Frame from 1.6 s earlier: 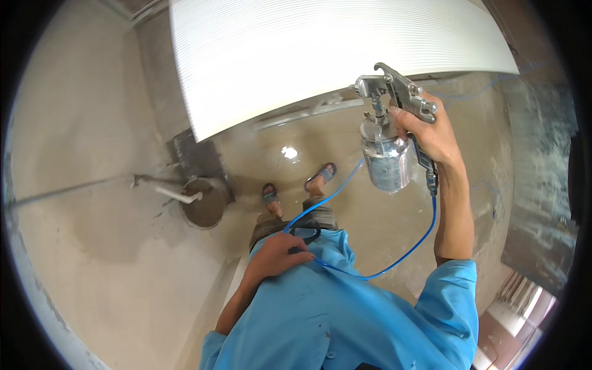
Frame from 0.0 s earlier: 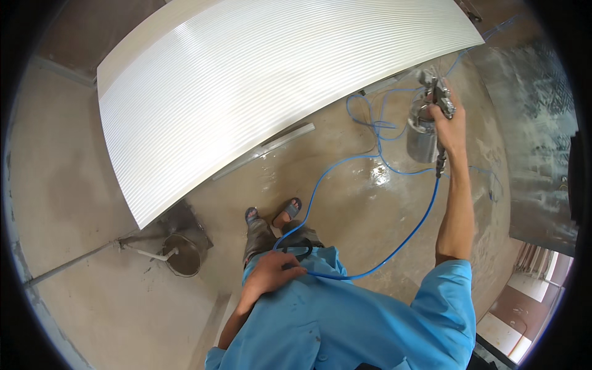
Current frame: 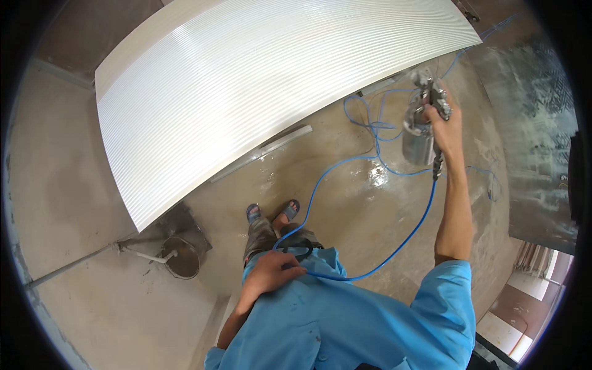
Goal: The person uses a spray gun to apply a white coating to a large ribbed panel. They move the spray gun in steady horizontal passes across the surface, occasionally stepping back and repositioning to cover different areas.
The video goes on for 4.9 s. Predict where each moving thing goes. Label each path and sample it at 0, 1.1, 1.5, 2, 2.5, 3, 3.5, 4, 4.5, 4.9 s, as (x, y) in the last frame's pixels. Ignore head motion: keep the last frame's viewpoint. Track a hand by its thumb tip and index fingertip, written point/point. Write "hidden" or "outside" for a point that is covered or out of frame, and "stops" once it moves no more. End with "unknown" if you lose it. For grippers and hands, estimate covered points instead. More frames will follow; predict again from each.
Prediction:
metal spray gun with cup: (423, 120) (475, 61) (465, 17) outside outside outside outside (219, 2) (200, 1) outside
blue air hose: (370, 273) (441, 124) (460, 99) (469, 70) (448, 50) (441, 58) (413, 61) (343, 49) (326, 38) (363, 44)
left hand: (303, 272)/(296, 268) (409, 100)/(403, 116) (420, 83)/(421, 99) (439, 78)/(439, 89) (420, 65)/(422, 74) (401, 72)/(402, 81) (360, 87)/(359, 96) (307, 81)/(309, 93) (294, 77)/(298, 89) (315, 82)/(317, 90)
right hand: (423, 106)/(429, 81) (487, 53)/(488, 46) (472, 8)/(469, 4) outside outside outside outside outside outside outside

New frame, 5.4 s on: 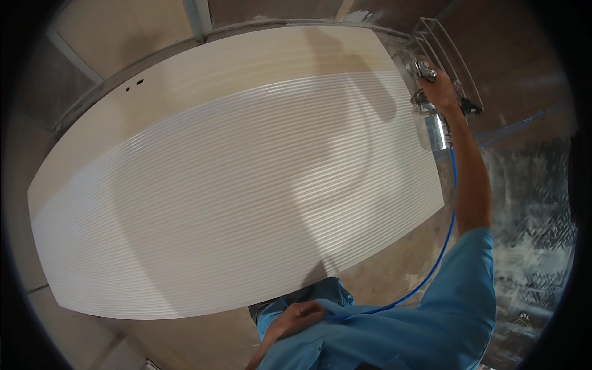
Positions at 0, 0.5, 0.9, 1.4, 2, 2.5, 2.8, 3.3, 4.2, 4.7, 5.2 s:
metal spray gun with cup: (427, 105) (367, 118) (386, 109) (465, 108) (478, 124) (482, 250) (458, 265) (447, 164) (432, 261) (419, 182) (335, 167)
blue air hose: (407, 296) (402, 335) (398, 338) (421, 313) (416, 328) (433, 342) (411, 346) (364, 323) (391, 341) (345, 332) (331, 335)
left hand: (321, 315)/(323, 316) (320, 346)/(321, 339) (310, 346)/(311, 340) (325, 327)/(331, 322) (323, 336)/(325, 327) (311, 338)/(315, 330) (297, 329)/(302, 322) (282, 321)/(286, 312) (270, 321)/(276, 313) (256, 323)/(261, 315) (241, 325)/(246, 314)
right hand: (418, 77)/(416, 54) (368, 77)/(364, 59) (386, 68)/(374, 36) (462, 77)/(463, 56) (483, 97)/(483, 80) (498, 236)/(507, 216) (471, 248)/(482, 231) (453, 142)/(460, 114) (443, 247)/(455, 232) (438, 161)/(447, 143) (356, 140)/(359, 134)

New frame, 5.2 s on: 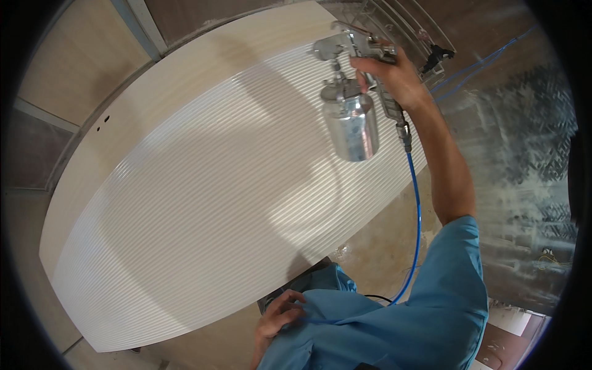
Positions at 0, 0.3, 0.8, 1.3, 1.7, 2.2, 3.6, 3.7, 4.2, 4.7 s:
metal spray gun with cup: (349, 92) (330, 95) (379, 69) (283, 116) (140, 208) (119, 224) (195, 167) (158, 185) (132, 206) (430, 104)
blue air hose: (403, 290) (399, 288) (391, 272) (371, 308) (326, 340) (295, 347) (323, 311) (314, 310) (344, 282) (420, 258)
left hand: (302, 313)/(303, 300) (293, 309)/(295, 298) (287, 298)/(294, 288) (275, 313)/(281, 303) (253, 344)/(256, 332) (234, 341)/(238, 330) (229, 348)/(233, 347) (240, 363)/(244, 360) (292, 346)/(290, 341) (351, 319)/(347, 318)
right hand: (357, 60)/(357, 60) (334, 60)/(335, 54) (373, 42)/(375, 24) (277, 83)/(279, 77) (116, 189)/(115, 174) (99, 209)/(100, 198) (177, 136)/(183, 131) (140, 157)/(146, 152) (109, 181)/(113, 160) (426, 84)/(418, 58)

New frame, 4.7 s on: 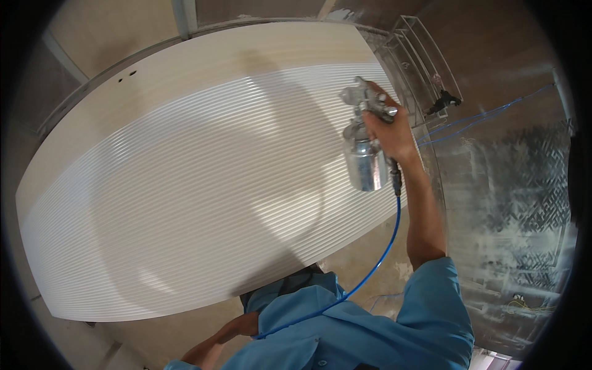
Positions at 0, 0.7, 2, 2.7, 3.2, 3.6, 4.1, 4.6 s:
metal spray gun with cup: (366, 135) (405, 119) (470, 115) (478, 145) (453, 158) (456, 164) (462, 159) (482, 147)
blue air hose: (352, 292) (368, 287) (452, 242) (440, 250) (443, 247) (455, 237) (455, 236) (475, 225)
left hand: (265, 330)/(263, 329) (282, 330)/(279, 327) (405, 283)/(398, 281) (390, 284)/(381, 283) (393, 288)/(387, 289) (425, 273)/(421, 274) (422, 268)/(419, 268) (446, 230)/(443, 239)
right hand: (364, 113)/(364, 86) (419, 99)/(419, 91) (472, 107)/(465, 85) (484, 133)/(483, 134) (457, 148)/(453, 137) (461, 155)/(453, 132) (467, 151)/(461, 133) (485, 137)/(487, 126)

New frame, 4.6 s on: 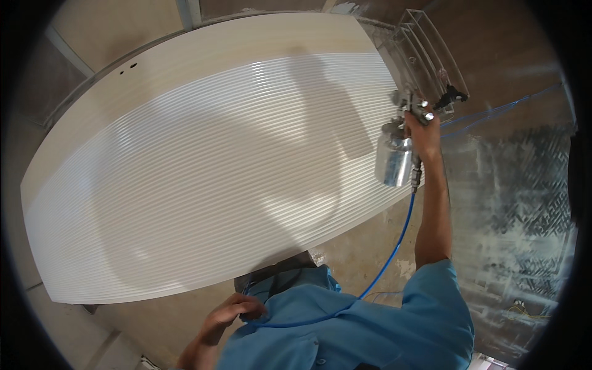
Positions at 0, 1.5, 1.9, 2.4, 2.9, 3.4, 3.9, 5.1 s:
metal spray gun with cup: (401, 137) (114, 243) (309, 191) (420, 173) (417, 172) (405, 164) (468, 151) (509, 133)
blue air hose: (357, 300) (342, 337) (355, 331) (351, 328) (383, 326) (447, 252) (480, 223) (502, 189)
left hand: (253, 306)/(262, 314) (249, 334)/(261, 331) (248, 318)/(259, 317) (277, 318)/(282, 313) (297, 324)/(301, 317) (397, 265)/(394, 259) (450, 224)/(447, 221) (492, 188)/(489, 194)
right hand: (406, 114)/(413, 92) (87, 228)/(76, 184) (307, 168)/(302, 119) (430, 152)/(439, 131) (432, 153)/(433, 148) (412, 147)/(403, 123) (474, 140)/(469, 119) (514, 134)/(511, 129)

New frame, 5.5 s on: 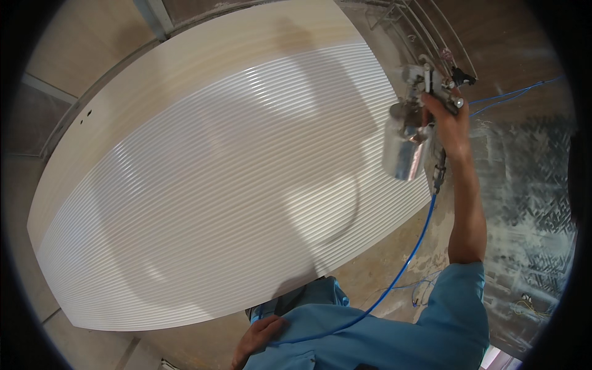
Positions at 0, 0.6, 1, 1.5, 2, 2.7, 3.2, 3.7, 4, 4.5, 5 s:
metal spray gun with cup: (413, 120) (328, 125) (444, 233) (424, 275) (415, 256) (130, 367) hidden (68, 310) (125, 249) (106, 244) (53, 304)
blue air hose: (368, 311) (369, 313) (377, 318) (405, 326) (424, 314) (343, 361) (228, 325) (281, 319) (409, 260) (398, 252) (311, 312)
left hand: (282, 322)/(290, 324) (281, 332)/(289, 332) (299, 331)/(306, 325) (390, 309)/(379, 298) (387, 287)/(358, 251) outside/(319, 368) outside/(271, 358) (285, 369)/(288, 352) (333, 341)/(336, 323) (333, 337)/(334, 317) (294, 368)/(295, 348)
right hand: (425, 95)/(428, 74) (375, 92)/(356, 79) (464, 247)/(481, 212) (469, 271)/(463, 250) (471, 265)/(454, 234) (125, 367)/(91, 349) unknown

